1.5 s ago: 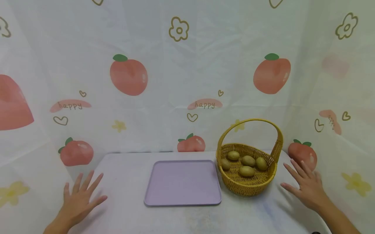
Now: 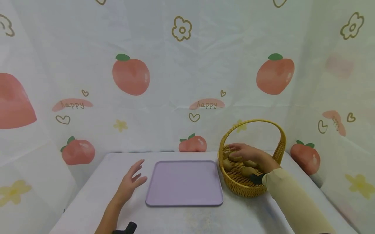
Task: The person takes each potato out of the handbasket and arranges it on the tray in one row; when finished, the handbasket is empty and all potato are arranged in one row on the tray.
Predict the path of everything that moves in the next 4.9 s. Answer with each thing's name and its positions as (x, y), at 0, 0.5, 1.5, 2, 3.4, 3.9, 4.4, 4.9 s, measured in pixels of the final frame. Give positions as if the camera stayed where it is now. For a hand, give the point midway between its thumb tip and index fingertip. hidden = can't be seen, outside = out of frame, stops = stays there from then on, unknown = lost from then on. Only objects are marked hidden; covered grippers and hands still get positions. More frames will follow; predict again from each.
yellow-brown potato: (227, 164) (228, 165) (231, 157) (221, 166) (153, 187) stops
left hand: (142, 170) (150, 182) (147, 193) stops
right hand: (227, 152) (223, 164) (226, 158) (217, 168) (151, 188) (172, 186) (199, 172) (228, 163)

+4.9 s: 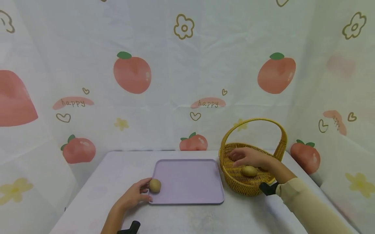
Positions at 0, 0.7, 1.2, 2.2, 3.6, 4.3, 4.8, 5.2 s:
yellow-brown potato: (249, 171) (249, 171) (246, 163) (217, 167) (166, 186) stops
right hand: (230, 161) (243, 177) (244, 169) (213, 170) (160, 185) (196, 174) (229, 158) (231, 151)

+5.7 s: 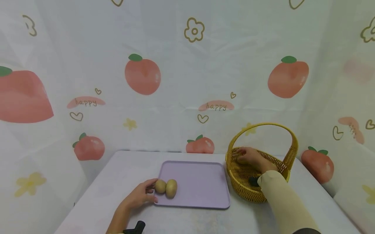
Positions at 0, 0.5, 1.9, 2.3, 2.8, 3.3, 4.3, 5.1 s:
yellow-brown potato: (242, 160) (241, 160) (237, 168) (221, 177) (194, 187) (183, 188) stops
right hand: (236, 158) (238, 161) (233, 169) (216, 179) (190, 189) (179, 188) stops

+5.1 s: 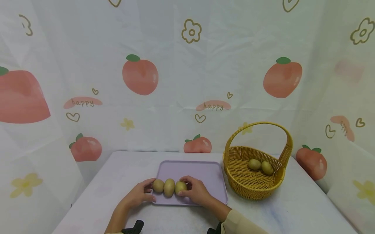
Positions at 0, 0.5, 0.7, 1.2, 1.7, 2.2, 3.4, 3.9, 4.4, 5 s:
yellow-brown potato: (254, 164) (254, 164) (254, 164) (254, 164) (254, 164) (254, 165) (242, 159) (233, 167) (217, 170) (199, 181)
right hand: (177, 189) (186, 176) (195, 169) (222, 161) (237, 155) (247, 158) (238, 163) (230, 169) (212, 174) (195, 185)

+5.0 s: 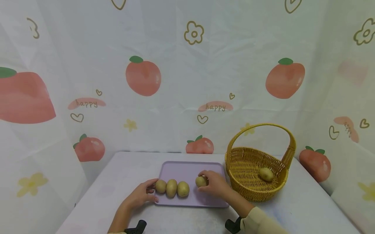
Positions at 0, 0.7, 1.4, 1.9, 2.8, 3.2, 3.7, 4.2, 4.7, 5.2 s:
yellow-brown potato: (202, 181) (195, 187) stops
yellow-brown potato: (266, 174) (266, 174) (266, 174) (266, 174) (266, 175) (266, 174) (251, 168) (237, 169) (221, 180) (212, 189)
right hand: (197, 185) (191, 189) (211, 177) (230, 170) (253, 173) (257, 176) (247, 171) (232, 171) (217, 182) (208, 188)

